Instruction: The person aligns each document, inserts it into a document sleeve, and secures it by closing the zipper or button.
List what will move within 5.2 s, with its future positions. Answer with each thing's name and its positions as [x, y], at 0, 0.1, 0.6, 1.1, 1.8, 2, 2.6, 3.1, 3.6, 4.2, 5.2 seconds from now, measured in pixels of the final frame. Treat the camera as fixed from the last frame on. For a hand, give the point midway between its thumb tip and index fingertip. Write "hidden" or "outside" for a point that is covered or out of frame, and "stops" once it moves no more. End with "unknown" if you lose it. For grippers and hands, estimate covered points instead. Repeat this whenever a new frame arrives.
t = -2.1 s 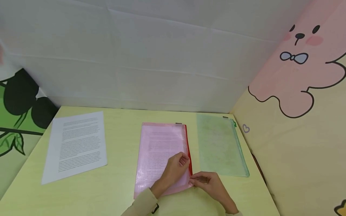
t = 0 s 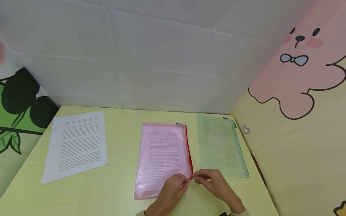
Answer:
right hand: [188, 178] [188, 177] [188, 173] [187, 168] [186, 160] [186, 158] [184, 152] [185, 146] [184, 141] [185, 134] [186, 127]

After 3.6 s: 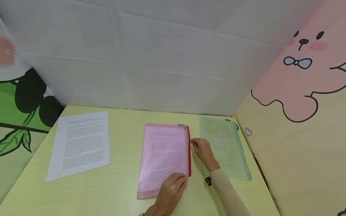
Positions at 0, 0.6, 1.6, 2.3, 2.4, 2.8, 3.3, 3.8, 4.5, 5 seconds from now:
left hand: [184, 178] [183, 180] [183, 182] [182, 181] [182, 182] [182, 183] [186, 187] [186, 190] [161, 169] [143, 159]
right hand: [186, 142] [187, 135] [188, 128] [187, 130] [187, 133] [187, 141] [187, 150] stops

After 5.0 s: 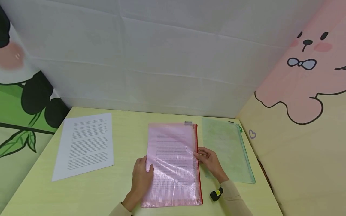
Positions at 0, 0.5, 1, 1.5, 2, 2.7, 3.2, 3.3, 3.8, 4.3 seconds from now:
pink zipper document sleeve: [172, 162] [173, 162] [173, 160] [175, 154] [176, 148] stops
left hand: [145, 161] [142, 160] [143, 156] [145, 150] [148, 143] [150, 140] stops
right hand: [190, 152] [191, 151] [191, 148] [191, 143] [192, 138] stops

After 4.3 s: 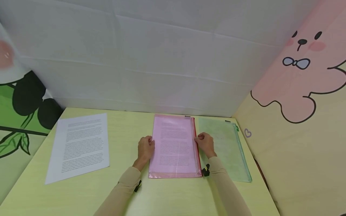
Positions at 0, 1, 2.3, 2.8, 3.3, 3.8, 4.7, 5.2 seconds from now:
left hand: [149, 139] [170, 141] [195, 151] [202, 152] [202, 151] [202, 150] [201, 152] [197, 150]
right hand: [191, 138] [206, 139] [227, 148] [232, 150] [233, 150] [235, 152] stops

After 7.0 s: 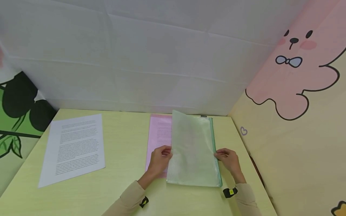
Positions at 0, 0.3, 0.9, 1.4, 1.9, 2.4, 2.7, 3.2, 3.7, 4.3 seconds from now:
green zipper document sleeve: [193, 150] [187, 151] [175, 155] [165, 160] [156, 167] [149, 171] stops
left hand: [167, 151] [160, 154] [147, 159] [136, 165] [126, 173] [118, 178] [117, 180] [116, 180] [122, 171] [134, 163]
right hand: [211, 153] [205, 154] [195, 159] [186, 164] [178, 167] [172, 171] [172, 171] [172, 164] [172, 152] [169, 144]

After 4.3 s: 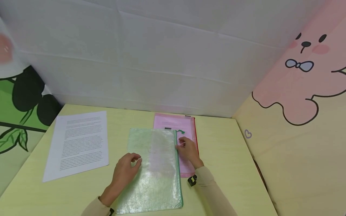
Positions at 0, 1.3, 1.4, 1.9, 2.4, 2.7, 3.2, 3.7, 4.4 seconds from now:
left hand: [137, 159] [154, 139] [154, 137] [156, 130] stops
right hand: [172, 143] [170, 136] [170, 136] [167, 136] [166, 137] [166, 136] [165, 127] [164, 127] [163, 132]

